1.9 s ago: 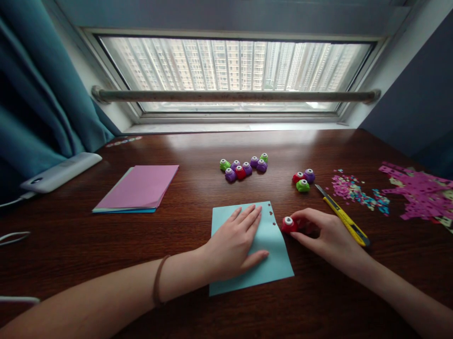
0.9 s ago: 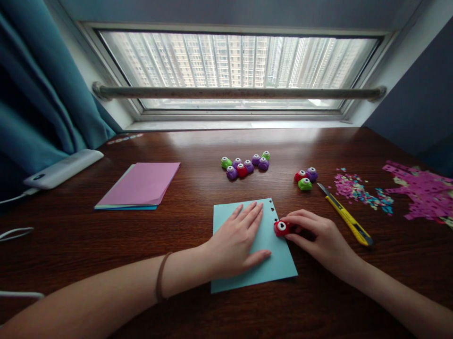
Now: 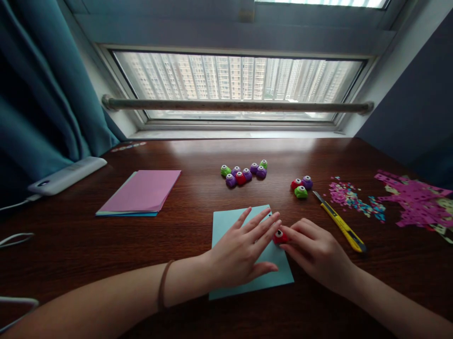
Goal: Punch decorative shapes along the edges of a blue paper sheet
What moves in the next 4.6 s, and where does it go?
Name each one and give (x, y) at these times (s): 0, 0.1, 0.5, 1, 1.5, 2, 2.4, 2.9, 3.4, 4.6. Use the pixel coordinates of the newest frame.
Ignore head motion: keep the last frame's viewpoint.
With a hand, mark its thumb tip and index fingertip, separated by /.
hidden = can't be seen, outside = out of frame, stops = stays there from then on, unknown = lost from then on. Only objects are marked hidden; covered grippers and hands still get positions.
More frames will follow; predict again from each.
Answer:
red craft punch: (280, 236) (280, 239) (281, 241) hidden hidden hidden hidden (280, 236) (292, 208) (297, 202)
left hand: (278, 272)/(282, 224) (280, 273)/(284, 227) (282, 270)/(287, 234) (276, 257)/(287, 236) (268, 254)/(286, 235) (267, 255)/(286, 235) (269, 253)/(285, 229) (274, 263)/(272, 218) unknown
right hand: (287, 244)/(277, 234) (286, 246)/(278, 237) (287, 247)/(282, 245) (283, 246)/(280, 246) (283, 241)/(283, 247) (284, 243)/(282, 248) (286, 239)/(283, 244) (286, 239)/(273, 217) (294, 212)/(291, 206) (281, 234)/(283, 238)

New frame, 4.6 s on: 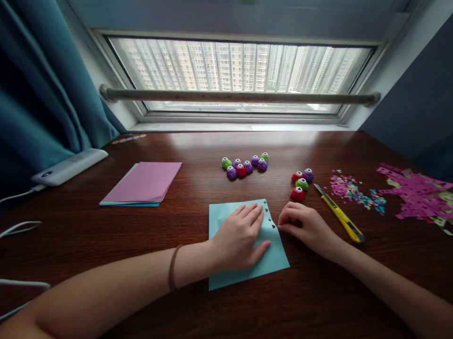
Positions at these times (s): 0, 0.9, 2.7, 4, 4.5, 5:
tiny blue paper cutout: (277, 226) (263, 222) hidden hidden hidden hidden
left hand: (270, 244)/(268, 214) (265, 229)/(266, 237) (264, 261)/(268, 265) (264, 263)/(265, 265) stops
right hand: (280, 225)/(282, 229) (272, 217)/(266, 212) (341, 163)/(342, 160) (343, 171)/(346, 165) unknown

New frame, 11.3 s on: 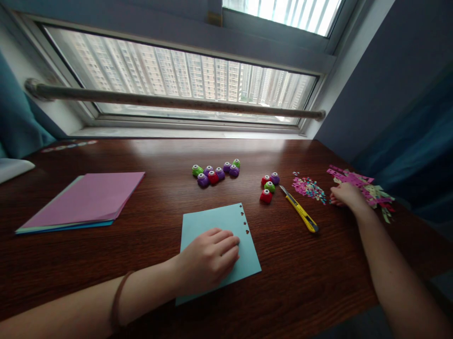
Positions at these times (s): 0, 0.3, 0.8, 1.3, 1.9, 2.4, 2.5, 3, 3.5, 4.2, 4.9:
right hand: (326, 179)/(325, 184) (325, 181)/(325, 187) (312, 180)/(309, 179) (313, 183)/(311, 183) (324, 173)/(324, 168) (324, 172)/(324, 170) (326, 172)/(325, 168) (328, 172)/(326, 169) (321, 177)/(319, 178) (329, 192)/(332, 192) (333, 202)/(335, 204)

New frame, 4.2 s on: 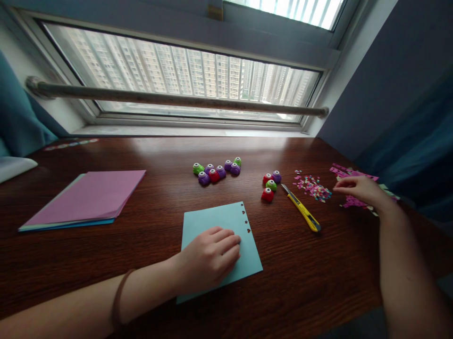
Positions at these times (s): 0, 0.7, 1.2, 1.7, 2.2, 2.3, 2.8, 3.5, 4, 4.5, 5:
purple craft punch: (235, 169) (235, 169) (235, 169) (235, 169) (235, 169) (235, 169) (234, 170) (243, 194) (257, 220) (260, 230) (261, 231)
left hand: (234, 254)/(237, 259) (235, 255)/(238, 257) (234, 254)/(237, 258) (235, 255)/(236, 259) (236, 260)/(235, 262) (237, 261)/(234, 262) (233, 264)/(232, 262) (236, 262)/(240, 226) (242, 266)/(240, 219) (244, 266)/(240, 221) unknown
right hand: (332, 190)/(335, 191) (336, 200)/(338, 202) (331, 180)/(328, 179) (336, 176)/(345, 186) (325, 173)/(324, 175) (314, 173)/(314, 171) (236, 173)/(237, 166) (243, 198)/(241, 191) (260, 225)/(254, 216) (266, 234)/(256, 230) (263, 238)/(258, 230)

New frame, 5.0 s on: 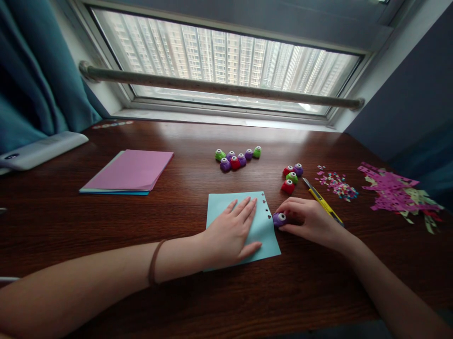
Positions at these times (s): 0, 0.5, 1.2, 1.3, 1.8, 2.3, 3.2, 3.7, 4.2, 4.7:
purple craft punch: (280, 219) (279, 219) (277, 222) (276, 223) (272, 226) (272, 227) (274, 229) stops
right hand: (283, 227)/(278, 218) (279, 230)/(280, 219) (280, 232)/(275, 220) (279, 232)/(274, 221) (276, 233)/(271, 223) (277, 235)/(270, 223) (271, 219)/(267, 199) stops

